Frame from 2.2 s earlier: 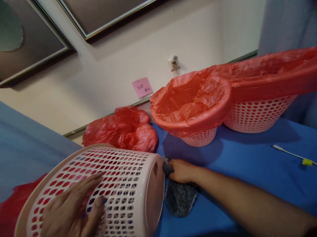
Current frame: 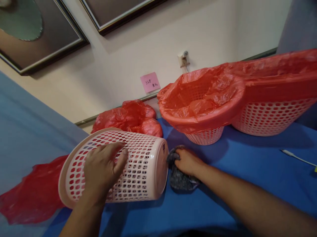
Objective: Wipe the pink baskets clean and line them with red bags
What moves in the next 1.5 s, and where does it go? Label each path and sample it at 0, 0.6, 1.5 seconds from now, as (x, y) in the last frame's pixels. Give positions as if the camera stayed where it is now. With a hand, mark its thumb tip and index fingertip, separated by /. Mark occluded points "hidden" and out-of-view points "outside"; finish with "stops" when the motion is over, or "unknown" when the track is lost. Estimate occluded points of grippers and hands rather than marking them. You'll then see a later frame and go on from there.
pink perforated plastic basket: (114, 168) (113, 172) (120, 178)
gray cleaning cloth: (181, 172) (175, 167) (174, 168)
left hand: (125, 149)/(125, 147) (127, 156)/(125, 151) (99, 153)/(92, 144)
right hand: (176, 161)/(172, 156) (171, 157)/(166, 142) (170, 174)/(160, 157)

